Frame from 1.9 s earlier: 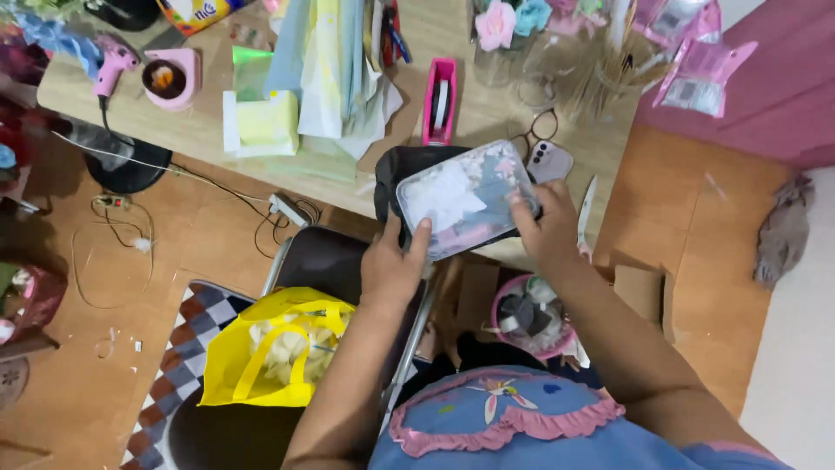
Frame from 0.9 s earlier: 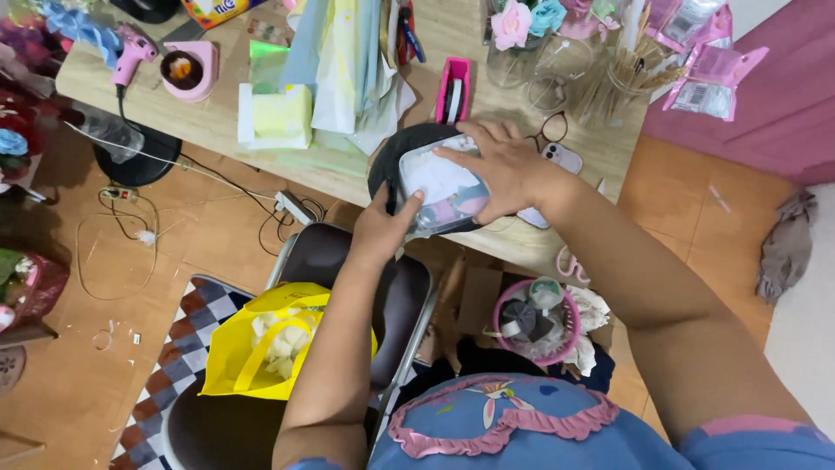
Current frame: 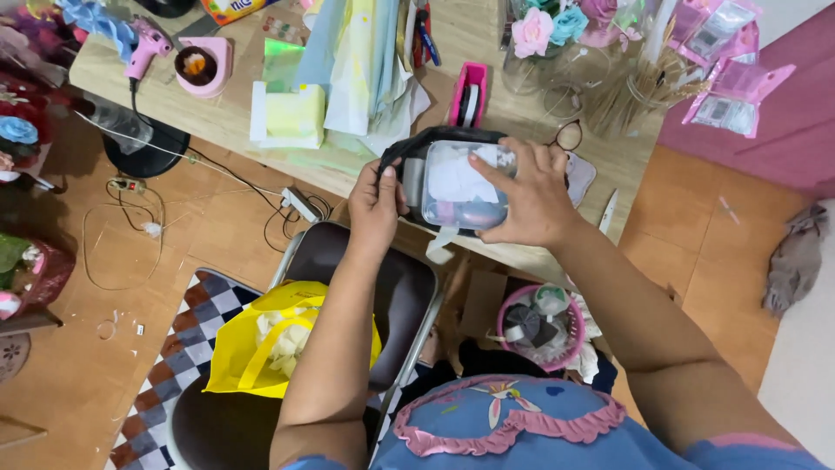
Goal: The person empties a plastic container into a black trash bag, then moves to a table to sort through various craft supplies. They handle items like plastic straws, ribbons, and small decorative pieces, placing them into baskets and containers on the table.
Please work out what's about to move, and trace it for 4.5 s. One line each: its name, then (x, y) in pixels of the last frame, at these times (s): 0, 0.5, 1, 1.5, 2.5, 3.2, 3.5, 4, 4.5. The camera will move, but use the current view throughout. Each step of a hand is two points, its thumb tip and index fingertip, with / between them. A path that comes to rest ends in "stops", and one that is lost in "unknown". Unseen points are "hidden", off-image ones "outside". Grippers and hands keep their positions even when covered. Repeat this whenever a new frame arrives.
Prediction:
clear plastic container: (472, 187) (466, 191) (482, 188) (474, 179) (453, 160) (456, 162) (450, 162) (446, 162) (436, 154)
black trash bag: (420, 163) (413, 169) (421, 167) (449, 207) (489, 205) (474, 212) (470, 214) (468, 214) (461, 219)
long cream ribbon strip: (440, 244) (424, 261) (426, 265) (429, 255) (446, 274) (449, 257) (448, 249) (446, 251) (441, 266)
left hand: (387, 172)/(401, 166) (454, 252)/(407, 170) (452, 241)/(419, 196) (447, 236)/(416, 195) (426, 198)/(361, 155) (427, 198)/(378, 155) (422, 199)/(373, 161) (408, 196)/(364, 164) (401, 184)/(359, 160)
right hand: (482, 234)/(472, 157) (483, 239)/(462, 164) (485, 258)/(495, 167) (595, 319)/(640, 241) (521, 215)/(519, 195) (488, 159)/(488, 155) (479, 157)/(482, 153) (474, 161)/(479, 156) (486, 200)/(497, 201)

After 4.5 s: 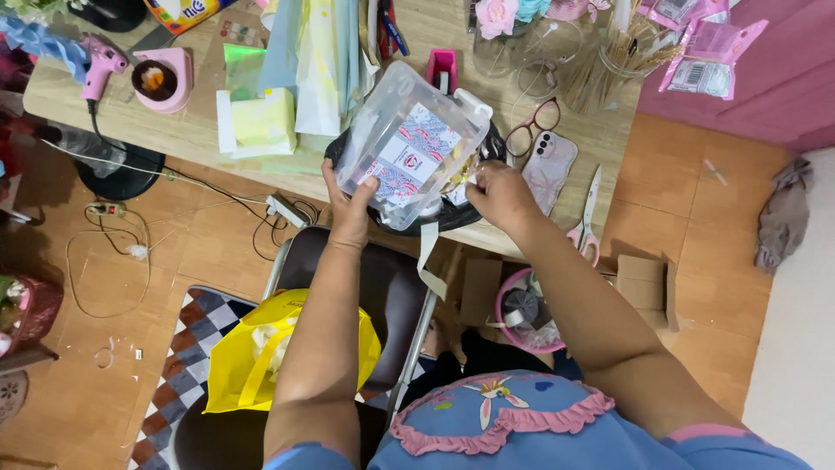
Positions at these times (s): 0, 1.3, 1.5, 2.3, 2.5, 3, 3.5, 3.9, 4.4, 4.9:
clear plastic container: (410, 145) (416, 149) (415, 146) (401, 152) (394, 147) (379, 157) (388, 152) (400, 150) (408, 145) (409, 146)
black trash bag: (444, 209) (432, 217) (431, 218) (444, 200) (439, 203) (430, 192) (434, 202) (469, 176) stops
bunch of ribbon and paper scraps: (457, 180) (445, 195) (443, 196) (432, 196) (430, 196) (434, 196) (427, 212) (458, 171) (464, 176) (455, 170)
long cream ribbon strip: (428, 258) (418, 256) (421, 257) (409, 251) (415, 246) (411, 289) (422, 268) (433, 284) stops
left hand: (377, 180)/(331, 160) (380, 187)/(335, 161) (377, 189)/(334, 162) (359, 190)/(327, 163) (346, 187)/(321, 161) (329, 186)/(313, 165) (341, 183)/(325, 160) (361, 192)/(334, 165) (369, 196)/(336, 169) (372, 196)/(336, 172)
right hand: (467, 186)/(478, 186) (434, 225)/(443, 184) (433, 213)/(443, 193) (435, 206)/(436, 201) (436, 208)/(438, 197) (452, 213)/(447, 198) (400, 184)/(400, 172) (387, 186)/(385, 171) (462, 207)/(458, 189) (388, 192)/(382, 169)

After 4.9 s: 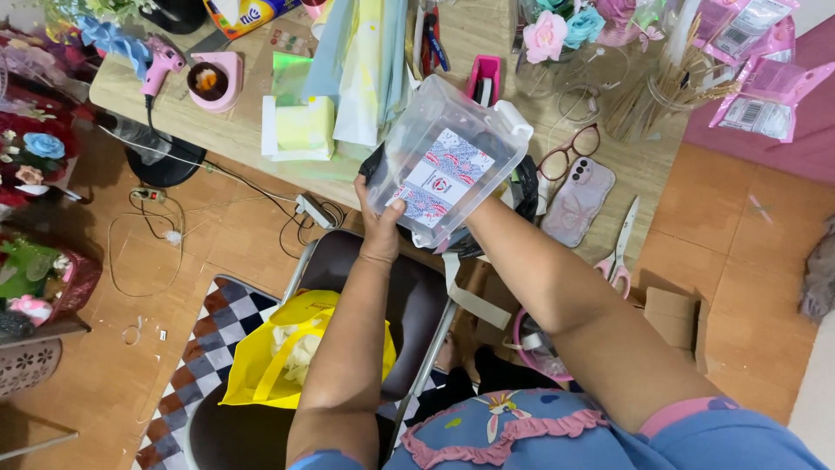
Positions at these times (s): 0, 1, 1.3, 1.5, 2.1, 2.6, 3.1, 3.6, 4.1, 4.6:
clear plastic container: (447, 161) (392, 139) (397, 145) (385, 144) (386, 150) (389, 157) (375, 143) (371, 146) (379, 153) (391, 162)
black trash bag: (509, 196) (477, 182) (480, 177) (473, 178) (470, 183) (471, 206) (465, 197) (461, 217) stops
bunch of ribbon and paper scraps: (490, 188) (473, 176) (478, 167) (469, 171) (464, 170) (467, 197) (453, 217) (457, 219) (456, 227) (455, 215)
long cream ribbon strip: (462, 295) (446, 287) (454, 267) (445, 278) (445, 273) (446, 273) (443, 279) stops
left hand: (407, 206)/(374, 180) (340, 179)/(366, 148) (344, 184)/(369, 149) (335, 185)/(359, 150) (336, 187)/(359, 156) (348, 201)/(363, 160) (332, 184)/(360, 156) (325, 187)/(362, 159) (335, 182)/(363, 158) (341, 182)/(368, 162)
right hand: (422, 204)/(419, 181) (438, 229)/(441, 201) (433, 236)/(434, 197) (436, 221)/(435, 192) (433, 215)/(442, 206) (452, 120)/(473, 70) (434, 177)/(429, 173) (433, 159)/(428, 151) (388, 166)/(399, 155) (421, 139)/(429, 150)

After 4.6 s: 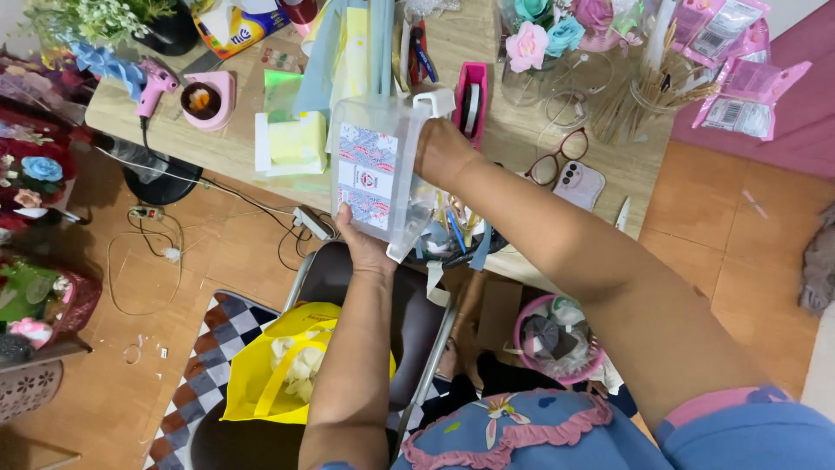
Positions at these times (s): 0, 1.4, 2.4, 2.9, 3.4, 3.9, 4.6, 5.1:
clear plastic container: (382, 174) (388, 166) (408, 166) (413, 169) (404, 163) (407, 162) (408, 160) (396, 164)
left hand: (333, 195)/(360, 174) (343, 190)/(369, 172) (360, 186)/(385, 170) (365, 185)/(388, 171) (358, 186)/(380, 169) (368, 185)/(384, 168) (363, 184)/(375, 168) (351, 188)/(376, 171)
right hand: (412, 149)/(420, 160) (402, 137)/(414, 149) (437, 120)/(425, 122) (431, 113)/(417, 114) (450, 123)/(439, 123) (453, 122)/(447, 118) (415, 138)/(411, 129) (417, 145)/(413, 137)

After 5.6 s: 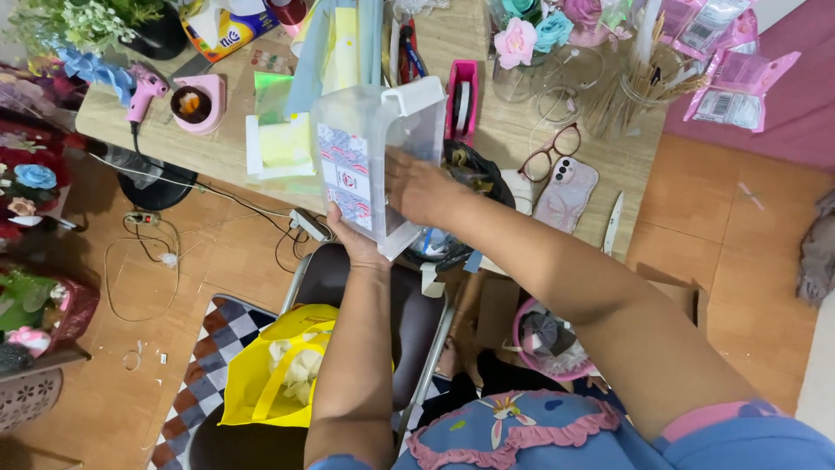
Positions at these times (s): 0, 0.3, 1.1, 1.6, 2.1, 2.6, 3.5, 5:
clear plastic container: (378, 166) (377, 165) (355, 159) (347, 158) (339, 162) (335, 176) (559, 93) (504, 135)
black trash bag: (454, 209) (453, 201) (454, 196) (452, 201) (447, 198) (433, 209) (408, 217) (372, 229)
bunch of ribbon and paper scraps: (444, 235) (453, 172) (454, 170) (447, 201) (442, 192) (433, 203) (413, 217) (382, 224)
long cream ribbon strip: (429, 281) (429, 280) (422, 273) (417, 280) (403, 290) (433, 210) (411, 228) (374, 232)
left hand: (326, 195)/(359, 169) (326, 200)/(356, 173) (312, 202)/(340, 167) (306, 209)/(349, 176) (296, 217)/(342, 180) (289, 228)/(333, 195) (306, 222)/(328, 207) (276, 232)/(281, 218)
right hand: (370, 193)/(377, 193) (402, 206)/(401, 206) (410, 241)/(404, 199) (427, 287)/(418, 281) (433, 243)/(428, 234) (436, 194)/(436, 188) (610, 130)/(603, 123) (462, 198)/(463, 202)

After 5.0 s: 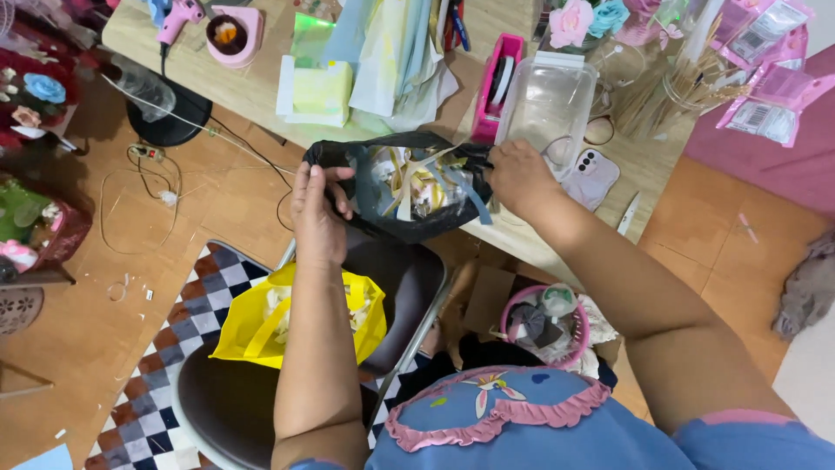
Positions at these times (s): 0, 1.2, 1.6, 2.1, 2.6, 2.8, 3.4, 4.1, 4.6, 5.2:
black trash bag: (404, 187) outside outside outside outside outside outside (19, 333) outside outside
bunch of ribbon and paper scraps: (415, 183) outside outside outside outside outside outside (20, 328) outside outside
long cream ribbon strip: (406, 189) outside outside outside outside outside outside (19, 320) outside outside
small white paper scrap: (149, 294) (149, 294) (149, 294) (149, 294) (149, 294) (149, 294) (149, 294) (94, 293) (44, 293) hidden
left hand: (315, 169)/(320, 157) outside outside outside outside outside outside (11, 359)/(15, 355) outside outside
right hand: (494, 172)/(494, 176) (302, 407)/(281, 376) outside outside outside outside (84, 320)/(82, 310) (144, 300)/(133, 295) (42, 306)/(38, 305) outside

